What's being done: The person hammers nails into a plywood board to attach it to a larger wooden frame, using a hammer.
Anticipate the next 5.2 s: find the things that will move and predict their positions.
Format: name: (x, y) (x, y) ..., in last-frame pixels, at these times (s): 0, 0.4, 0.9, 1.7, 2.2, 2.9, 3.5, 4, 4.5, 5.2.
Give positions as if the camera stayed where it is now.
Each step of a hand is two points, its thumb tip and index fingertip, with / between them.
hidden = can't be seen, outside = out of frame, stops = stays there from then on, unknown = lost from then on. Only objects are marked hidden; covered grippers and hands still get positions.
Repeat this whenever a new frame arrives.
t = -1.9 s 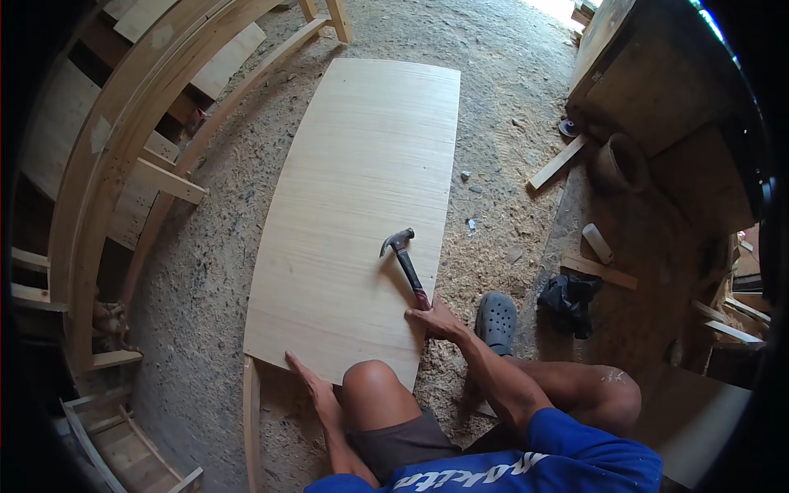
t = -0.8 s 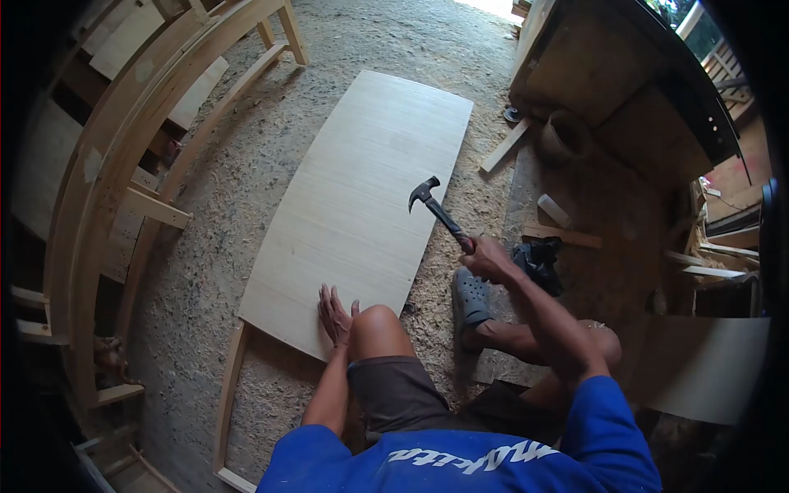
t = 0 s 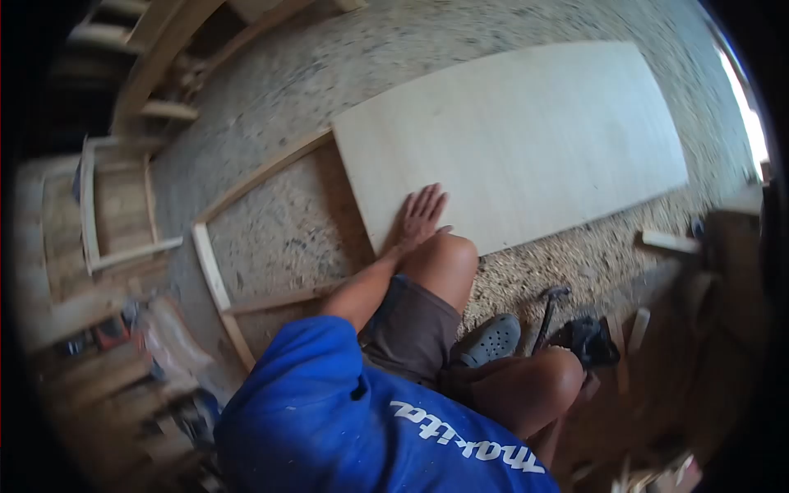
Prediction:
claw hammer with red and black handle: (546, 320) (540, 308) (540, 308) (540, 308) hidden hidden hidden (657, 215) (501, 124) (443, 93)
small metal nail: hidden hidden hidden hidden (645, 302) outside (394, 94) (403, 80) (398, 81) (396, 84)
left hand: (449, 228)/(444, 193) (451, 228)/(442, 193) (455, 230)/(444, 193) (455, 231)/(443, 193) (636, 306)/(633, 294) (445, 6)/(433, 7) (399, 95)/(393, 96) (403, 79)/(402, 80) (397, 83)/(397, 81) (390, 91)/(393, 84)
right hand: (580, 370)/(585, 370) (608, 329)/(611, 327) (600, 312)/(604, 309) (615, 372)/(619, 371) (656, 303)/(652, 310) (558, 317)/(564, 319) (592, 330)/(596, 330) (652, 242)/(653, 244) (500, 142)/(506, 128) (437, 102)/(438, 80)

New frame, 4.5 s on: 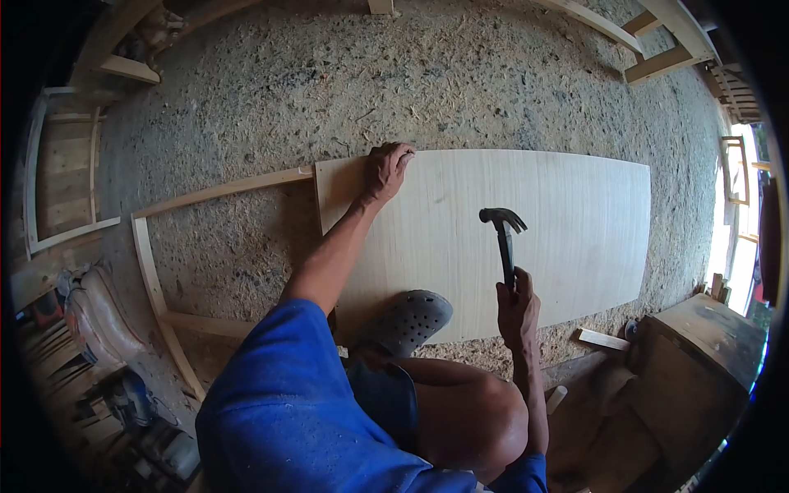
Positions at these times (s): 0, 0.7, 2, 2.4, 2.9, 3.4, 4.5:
claw hammer with red and black handle: (505, 249) (456, 183) (432, 177) (435, 177) (446, 162) (425, 196) (485, 280)
left hand: (411, 154)/(411, 149) (399, 158)/(404, 151) (382, 153)/(377, 153) (383, 154)/(378, 153) (382, 158)/(377, 158) (384, 154)/(378, 154) (403, 142)/(392, 139)
right hand: (503, 285)/(513, 271) (459, 223)/(468, 195) (439, 213)/(444, 181) (441, 212)/(445, 181) (443, 208)/(453, 175) (439, 220)/(442, 196) (497, 422)/(499, 422)

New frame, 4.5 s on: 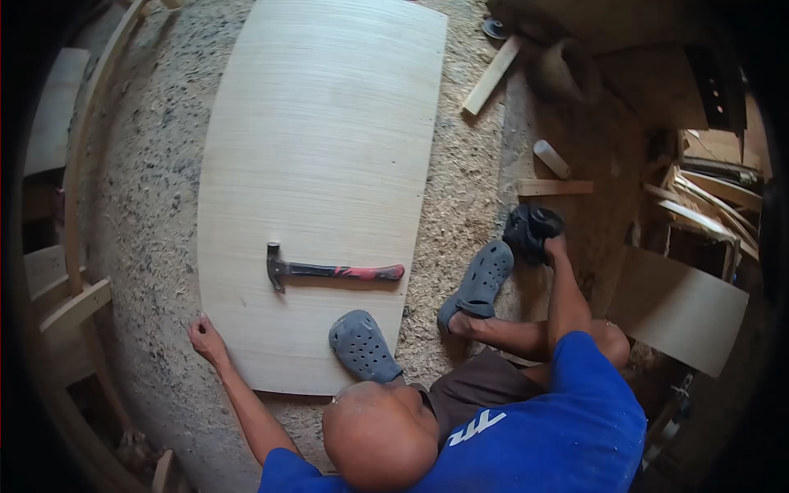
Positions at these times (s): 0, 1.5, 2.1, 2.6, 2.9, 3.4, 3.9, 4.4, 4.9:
claw hammer with red and black handle: (327, 270) (327, 270) (292, 245) (219, 244) (223, 226) (275, 235) (219, 243) (224, 228) (261, 218)
small metal nail: hidden (300, 279) (200, 235) (198, 239) stops
left hand: (200, 314)/(200, 319) (282, 290)/(278, 282) (198, 245)/(194, 242) (195, 247)/(190, 244) (197, 247)/(192, 243) (192, 265)/(194, 265) (196, 265)/(199, 269) stops
right hand: (548, 236)/(550, 231) (304, 292)/(304, 277) (324, 276)/(314, 261) (256, 266)/(225, 243) (250, 270)/(221, 248) (222, 309)/(206, 276) (236, 281)/(224, 257) (253, 257)/(227, 236) (282, 258)/(257, 235)

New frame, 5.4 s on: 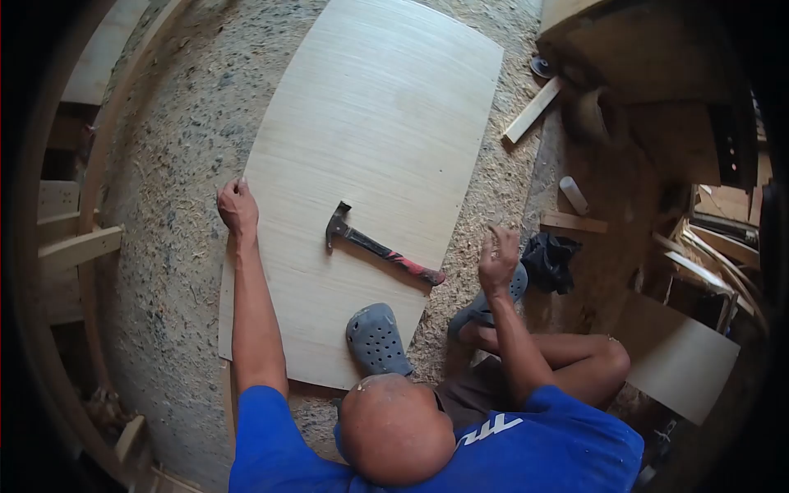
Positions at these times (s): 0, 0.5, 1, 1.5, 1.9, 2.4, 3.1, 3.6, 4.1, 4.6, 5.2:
claw hammer with red and black handle: (376, 248) (376, 248) (376, 248) (376, 248) (376, 248) (366, 241) (356, 56) (358, 56) stops
small metal nail: hidden hidden hidden hidden (379, 219) (229, 181) (232, 168) (236, 168) (236, 168) (273, 121) (274, 123)
left hand: (241, 179)/(239, 183) (238, 176)/(232, 185) (240, 179)/(235, 185) (277, 190)/(265, 183) (383, 229)/(382, 219) (233, 179)/(231, 182) (234, 166)/(229, 170) (237, 170)/(232, 169) (238, 170)/(230, 165) (278, 124)/(269, 122) (279, 125)/(271, 124)
right hand: (489, 242)/(495, 229) (547, 267)/(552, 264) (543, 263)/(551, 258) (536, 232)/(537, 236) (387, 219)/(386, 221) (388, 261)/(384, 241) (364, 61)/(363, 45) (358, 60)/(360, 45) (362, 63)/(361, 46) stops

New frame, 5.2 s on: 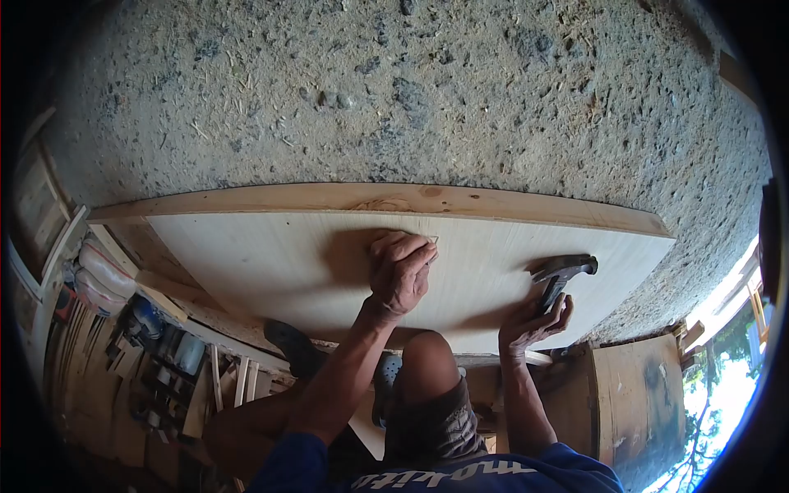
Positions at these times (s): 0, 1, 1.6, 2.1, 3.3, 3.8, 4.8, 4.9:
claw hammer with red and black handle: (555, 286) (553, 288) (554, 288) (554, 284) (481, 380) (458, 358) (463, 351) (482, 454)
left hand: (433, 252)/(432, 245) (433, 262)/(439, 262) (433, 263)/(441, 263) (437, 260)/(439, 264) (438, 268)/(433, 271) (440, 269)/(432, 272) (406, 271)/(396, 249) (406, 271)/(398, 248)
right hand: (538, 301)/(563, 295) (537, 301)/(563, 295) (537, 301)/(563, 294) (538, 302)/(563, 295) (466, 387)/(495, 391) (458, 373)/(481, 375) (460, 366)/(479, 360) (447, 441)/(464, 448)

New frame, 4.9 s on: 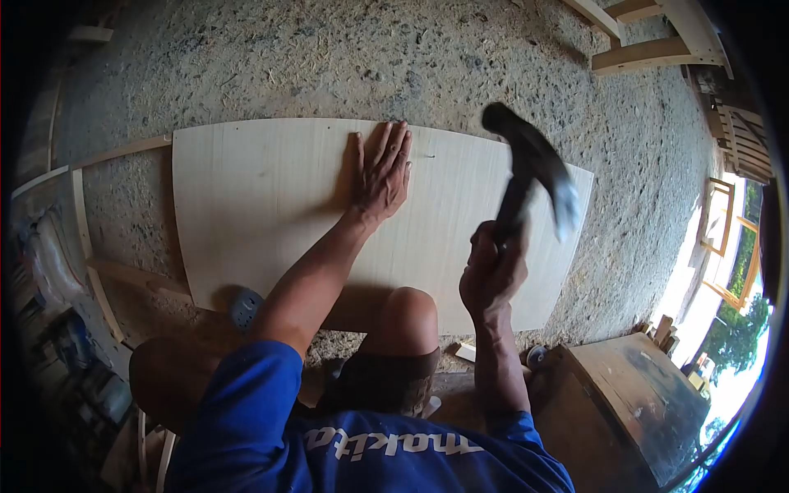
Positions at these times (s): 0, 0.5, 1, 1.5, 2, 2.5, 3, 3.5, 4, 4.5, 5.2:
claw hammer with red and black handle: (518, 197) (467, 203) (469, 188) (459, 204) (503, 264) (500, 264) (500, 266) (497, 271) stops
left hand: (407, 170)/(408, 137) (407, 165)/(408, 132) (405, 161)/(405, 128) (408, 165)/(409, 131) (409, 164)/(412, 134) (426, 149)/(420, 125) (443, 151)/(445, 120) (453, 136)/(443, 130) (455, 369)/(458, 352) (416, 216)/(424, 206) (422, 304)/(423, 295)
right hand: (481, 236)/(500, 207) (465, 239)/(474, 232) (458, 221)/(474, 193) (465, 237)/(476, 210) (503, 292)/(516, 278) (509, 302)/(521, 285) (507, 305)/(521, 287) (509, 302)/(525, 286) (393, 456)/(393, 454) (369, 399)/(366, 396) (403, 422)/(398, 424)

